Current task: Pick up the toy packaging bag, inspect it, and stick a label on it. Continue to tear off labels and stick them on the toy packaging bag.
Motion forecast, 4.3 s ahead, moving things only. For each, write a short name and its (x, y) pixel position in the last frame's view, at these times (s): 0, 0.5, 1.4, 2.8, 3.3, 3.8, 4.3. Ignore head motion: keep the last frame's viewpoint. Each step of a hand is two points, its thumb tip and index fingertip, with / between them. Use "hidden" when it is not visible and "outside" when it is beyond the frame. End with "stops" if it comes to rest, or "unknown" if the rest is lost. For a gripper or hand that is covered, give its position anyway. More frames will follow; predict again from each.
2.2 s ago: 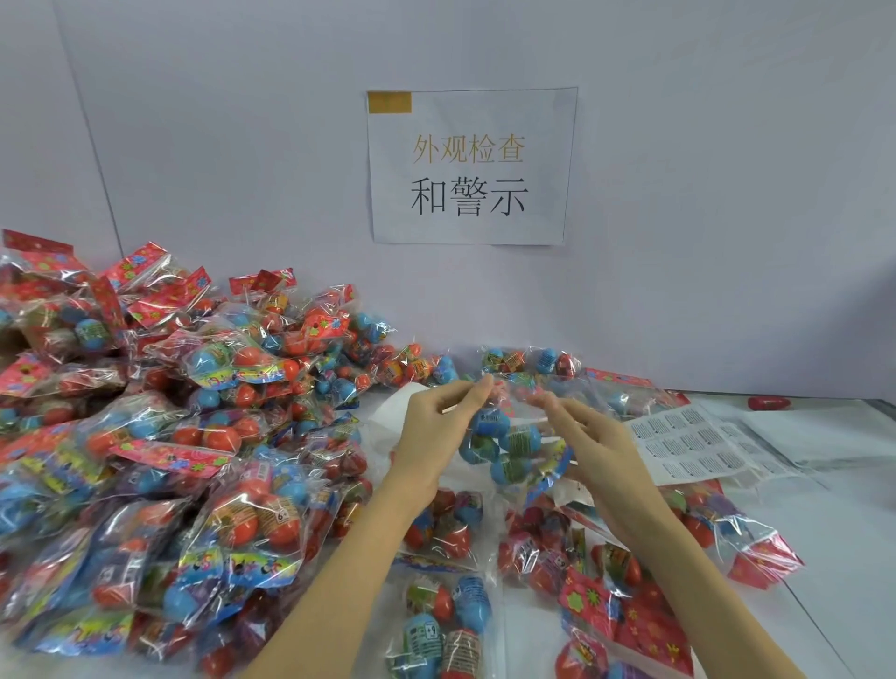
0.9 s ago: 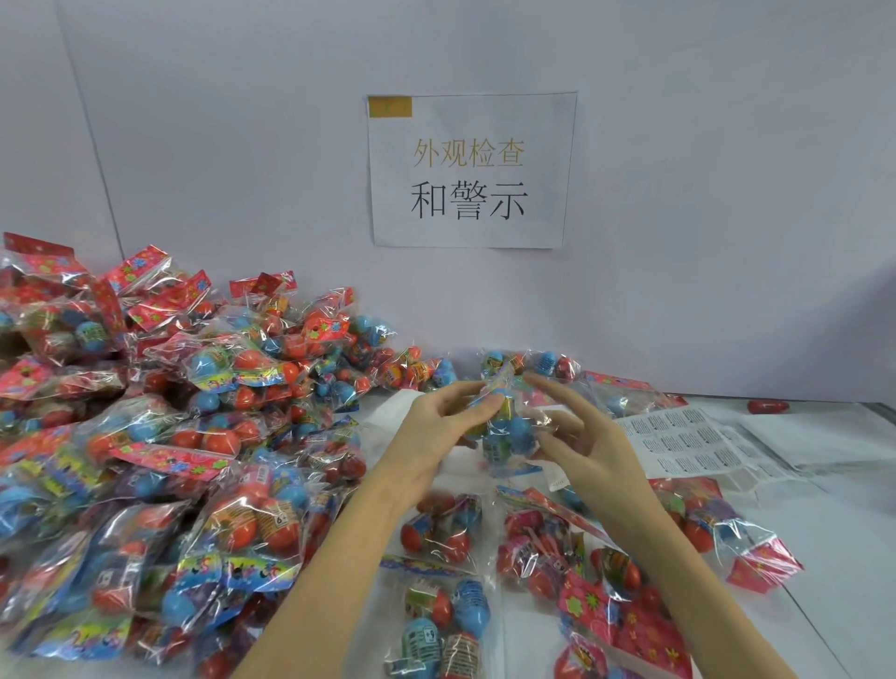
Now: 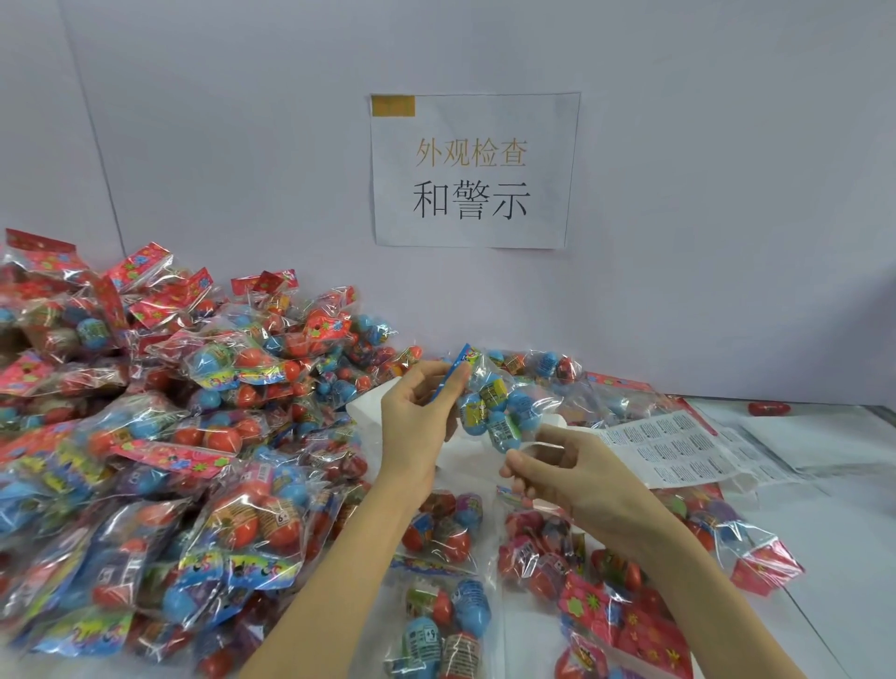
long white label sheet: (623, 448) (623, 448) (623, 448) (551, 450) (543, 457) (538, 449) (534, 452)
left hand: (462, 370)/(461, 373) (483, 364)/(505, 371) (498, 410)/(508, 375) (502, 472)/(524, 421) (515, 432)/(512, 422) (508, 418)/(507, 425) (502, 421)/(502, 432)
right hand: (508, 454)/(505, 456) (514, 442)/(530, 411) (532, 415)/(531, 404) (553, 449)/(543, 405) (535, 433)/(516, 416) (530, 431)/(529, 414) (528, 430)/(526, 422)

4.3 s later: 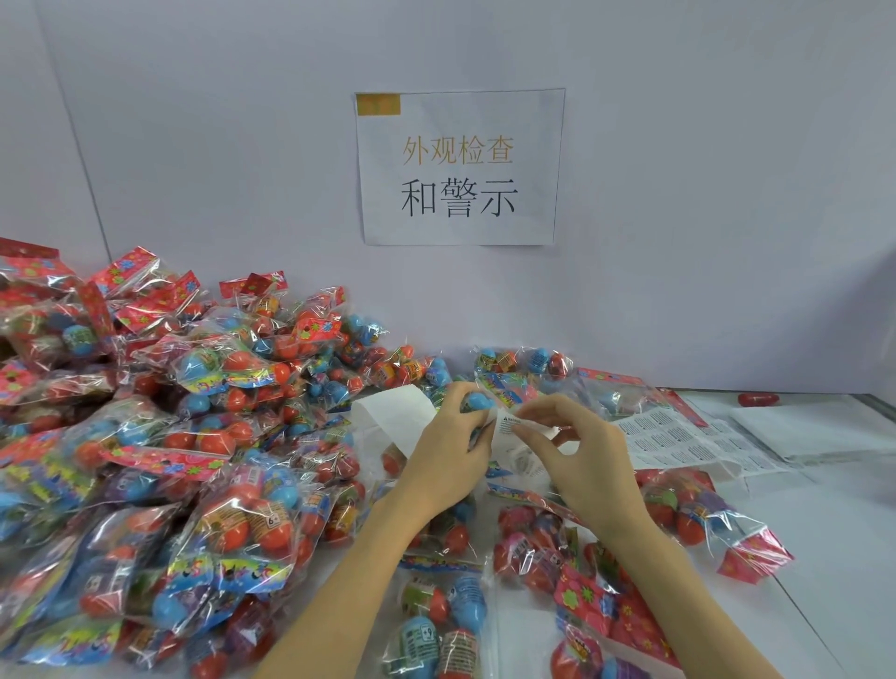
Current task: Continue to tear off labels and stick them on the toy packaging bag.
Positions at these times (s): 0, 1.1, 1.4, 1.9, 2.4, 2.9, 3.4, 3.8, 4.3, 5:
clear bag of blue toy eggs with blue header: (479, 403) (475, 404) (473, 392) (429, 368) (480, 380) (487, 385) (484, 383) (501, 380) (495, 382) (501, 405)
long white label sheet: (522, 448) (521, 451) (530, 449) (542, 462) stops
small white printed label: hidden (505, 423) (517, 413) (558, 383) (515, 410) (517, 410) (515, 405) (529, 407) (522, 408) hidden
left hand: (493, 418)/(494, 429) (491, 421)/(486, 426) (496, 411)/(482, 410) (439, 360)/(446, 332) (491, 420)/(510, 356) (516, 403)/(518, 357) (509, 401)/(513, 353) (521, 404)/(525, 351) (496, 377)/(469, 324) (492, 373)/(507, 380)
right hand: (519, 427)/(517, 419) (515, 427)/(516, 421) (526, 417)/(528, 415) (562, 392)/(554, 377) (523, 407)/(536, 375) (526, 409)/(535, 381) (555, 391)/(554, 385) (540, 399)/(524, 402) (532, 402)/(537, 389) (530, 397)/(502, 401)

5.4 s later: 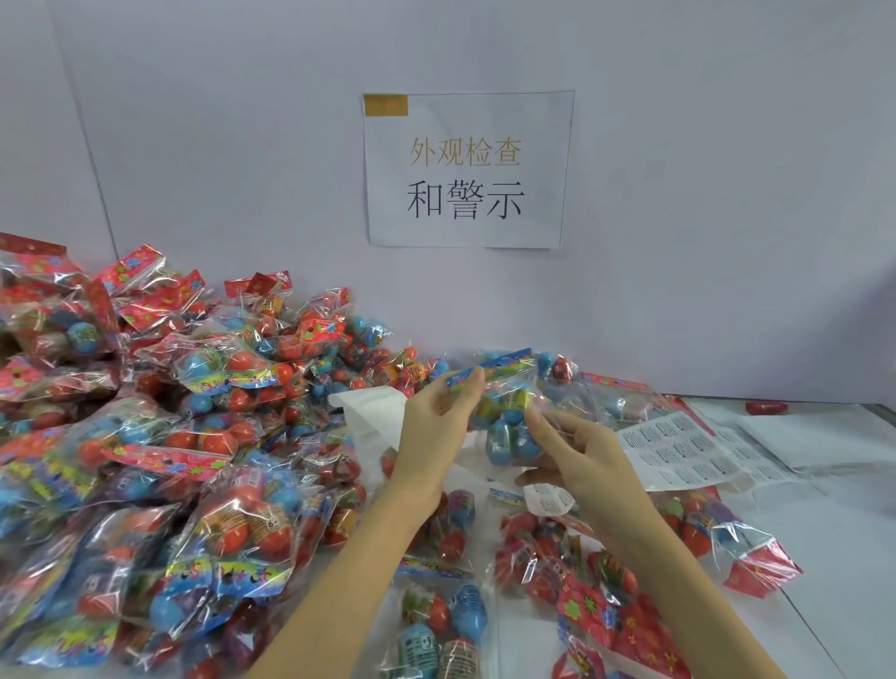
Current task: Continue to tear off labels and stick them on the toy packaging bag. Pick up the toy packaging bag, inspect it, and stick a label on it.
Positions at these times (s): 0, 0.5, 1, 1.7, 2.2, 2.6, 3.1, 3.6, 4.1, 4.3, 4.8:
clear bag of blue toy eggs with blue header: (507, 409) (552, 427) (541, 425) (577, 382) hidden hidden hidden hidden hidden hidden hidden
clear bag of red and blue toy eggs with blue header: hidden hidden hidden hidden hidden (373, 367) (484, 433) (519, 419) (516, 423) (513, 424) (510, 414)
left hand: (480, 370)/(489, 387) (539, 421)/(529, 393) (504, 403)/(507, 400) (444, 371)/(449, 371) (376, 409)/(347, 398) (430, 370)/(388, 340) (487, 387)/(495, 359) (514, 410)/(509, 383) (487, 380)/(499, 391) (479, 374)/(485, 409) (472, 370)/(494, 383)
right hand: (527, 411)/(506, 419) (553, 401)/(548, 398) (566, 393)/(569, 409) (604, 381)/(576, 391) (668, 366)/(625, 358) (587, 389)/(534, 386) (532, 410)/(496, 418) (548, 401)/(537, 388) (560, 403)/(537, 399) (560, 405)/(542, 409) (561, 410)/(549, 414)

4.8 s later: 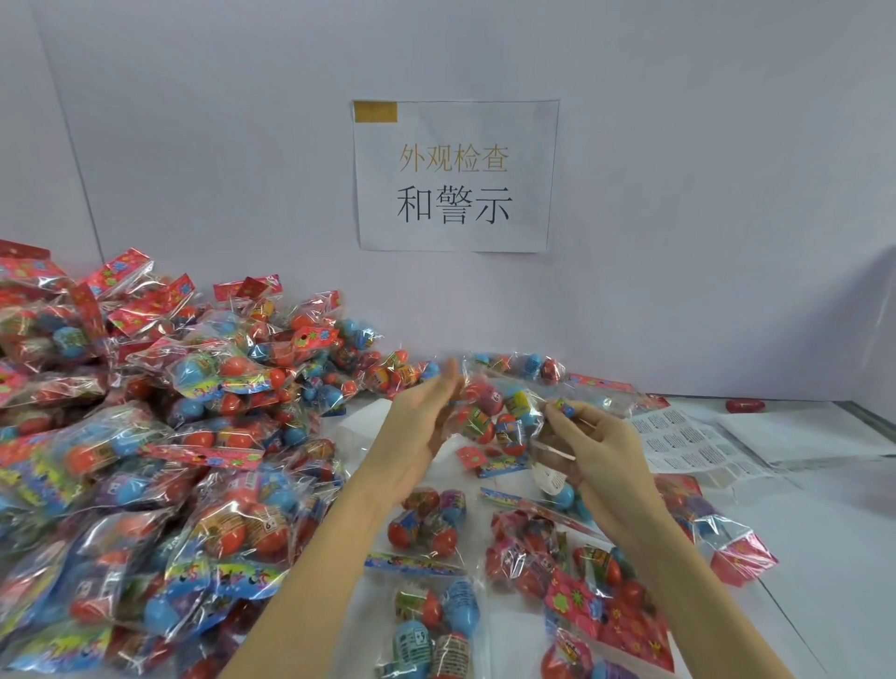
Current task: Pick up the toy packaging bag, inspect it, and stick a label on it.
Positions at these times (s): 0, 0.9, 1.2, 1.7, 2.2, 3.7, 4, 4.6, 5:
long white label sheet: (546, 473) (546, 473) (546, 473) (546, 473) (546, 473) (546, 473) (546, 473) (530, 456) (509, 428)
clear bag of red and blue toy eggs with blue header: (500, 414) (513, 447) (491, 455) (502, 440) (501, 416) (474, 394) (426, 382) (506, 399) (450, 381)
left hand: (463, 372)/(484, 384) (491, 402)/(495, 403) (498, 400)/(498, 397) (501, 404)/(496, 403) (470, 376)/(465, 373) (476, 383)/(460, 377) (424, 369)/(393, 329) (505, 478)/(522, 420) (477, 425)/(459, 425)
right hand: (549, 410)/(538, 414) (543, 405)/(542, 423) (517, 424)/(513, 423) (539, 398)/(528, 439) (546, 406)/(525, 396) (523, 433)/(497, 408) (573, 407)/(563, 389) (531, 427)/(529, 412) (505, 442)/(505, 421)

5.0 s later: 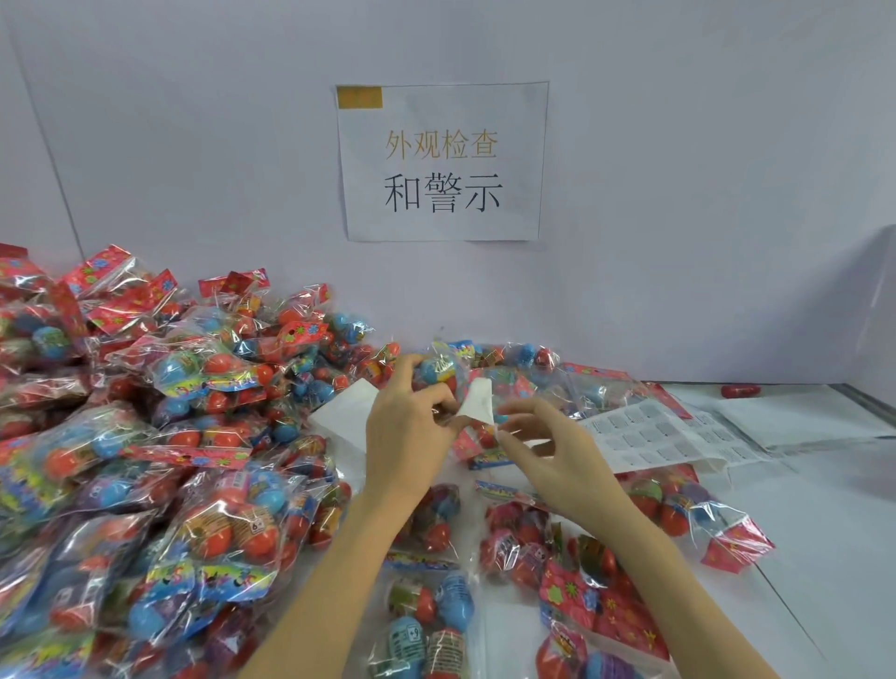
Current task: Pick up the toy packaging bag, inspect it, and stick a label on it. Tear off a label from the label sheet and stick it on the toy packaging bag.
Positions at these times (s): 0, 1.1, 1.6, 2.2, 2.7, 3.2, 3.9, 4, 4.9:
long white label sheet: (497, 420) (502, 439) (501, 442) (502, 444) (480, 391) (516, 444) stops
clear bag of red and blue toy eggs with blue header: (441, 372) (467, 359) (474, 373) (472, 379) (439, 353) (436, 367) (475, 373) (479, 374) (485, 376)
small white printed label: hidden hidden hidden hidden (527, 389) (523, 391) (503, 403) stops
left hand: (470, 417)/(452, 418) (498, 426)/(493, 359) (490, 421)/(496, 389) (486, 436)/(485, 398) (439, 434)/(477, 362) (450, 383)/(454, 344) (480, 413)/(501, 360) (480, 414)/(507, 364) (503, 396)/(509, 362)
right hand: (499, 434)/(498, 412) (511, 413)/(512, 368) (519, 411)/(506, 386) (517, 411)/(513, 403) (535, 397)/(521, 376) (534, 401)/(520, 389) (519, 399)/(516, 401) (517, 401)/(516, 401) (520, 391)/(520, 389)

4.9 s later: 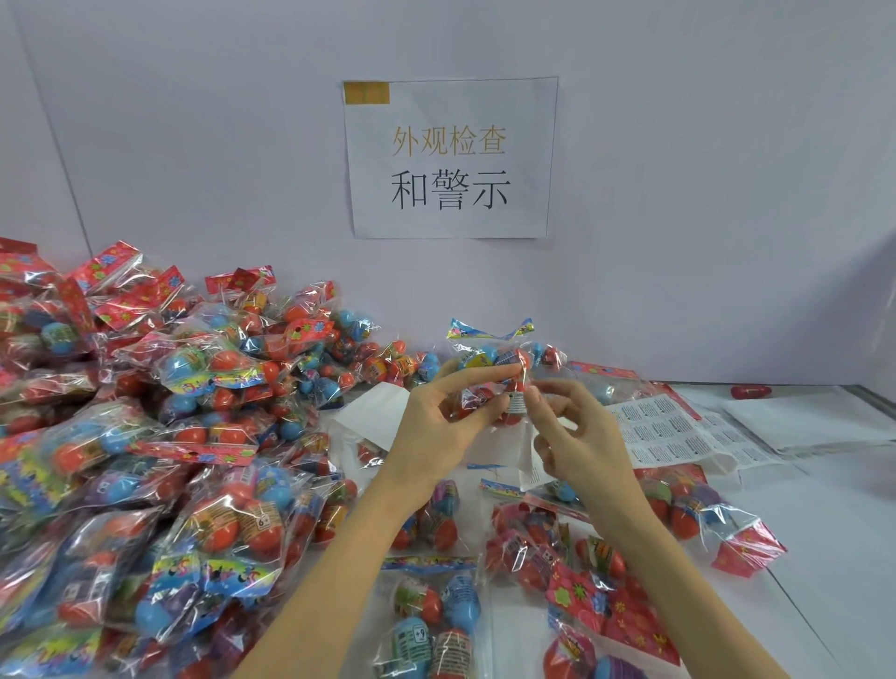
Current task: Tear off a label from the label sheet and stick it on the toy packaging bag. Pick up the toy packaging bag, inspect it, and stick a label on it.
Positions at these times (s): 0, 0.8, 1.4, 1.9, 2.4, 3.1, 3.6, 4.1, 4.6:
clear bag of red and blue toy eggs with blue header: (493, 375) (514, 364) (516, 409) (491, 390) (506, 358) hidden hidden hidden hidden
clear bag of toy eggs with red header: hidden hidden hidden hidden hidden hidden (200, 344) (225, 349) (226, 358)
left hand: (511, 395)/(517, 361) (518, 394)/(492, 339) (484, 362)/(508, 387) (438, 347)/(473, 356) (462, 358)/(483, 362) (384, 381)/(380, 360) (336, 390)/(276, 377) (361, 390)/(360, 372) (376, 395)/(381, 356)
right hand: (528, 390)/(528, 388) (541, 385)/(529, 397) (558, 372)/(531, 387) (523, 402)/(514, 417) (523, 392)/(508, 393) unknown

